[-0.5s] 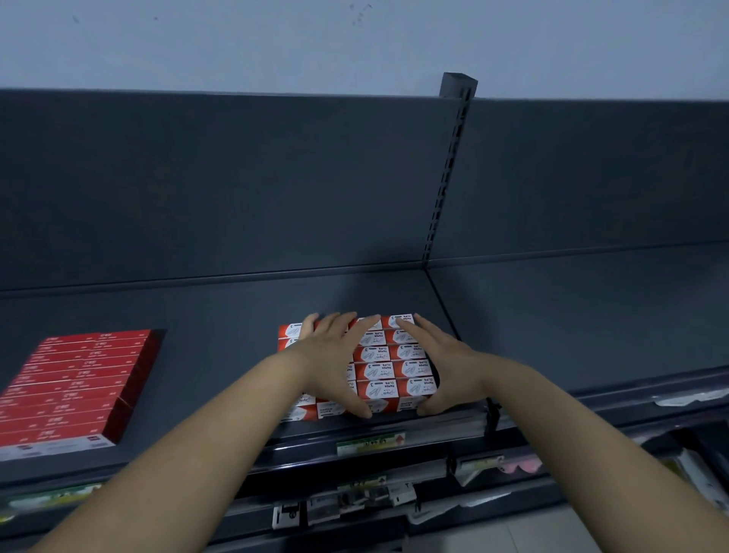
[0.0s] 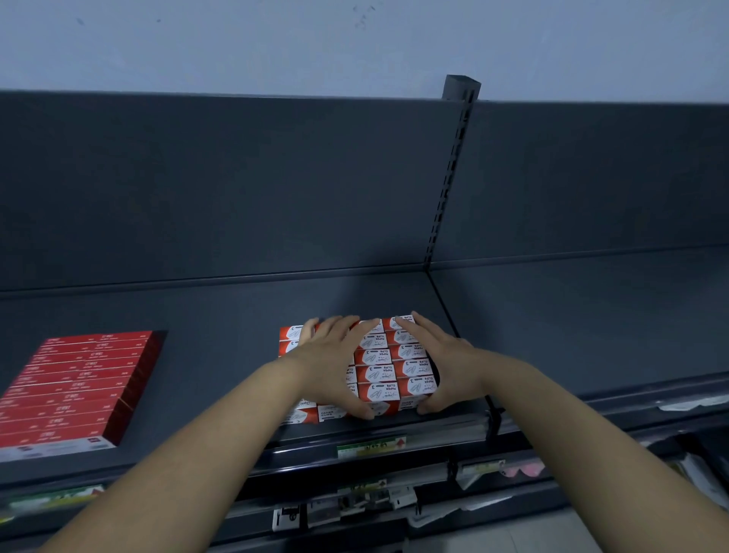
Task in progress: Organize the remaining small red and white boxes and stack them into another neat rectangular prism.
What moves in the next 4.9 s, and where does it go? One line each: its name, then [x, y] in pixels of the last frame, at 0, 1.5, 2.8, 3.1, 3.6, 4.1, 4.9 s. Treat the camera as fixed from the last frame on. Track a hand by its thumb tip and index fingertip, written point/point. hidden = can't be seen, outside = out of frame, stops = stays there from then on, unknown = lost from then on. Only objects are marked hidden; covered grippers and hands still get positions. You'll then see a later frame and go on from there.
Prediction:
left hand: [375, 414]/[376, 317] [355, 417]/[356, 321] [300, 431]/[292, 322] [300, 428]/[291, 321] [303, 414]/[287, 319] [253, 324]/[273, 319] [272, 330]/[300, 334]
right hand: [420, 414]/[398, 316] [379, 412]/[361, 311] [339, 417]/[316, 320] [338, 411]/[316, 318] [336, 355]/[343, 289] [425, 321]/[404, 329] [412, 326]/[403, 322]

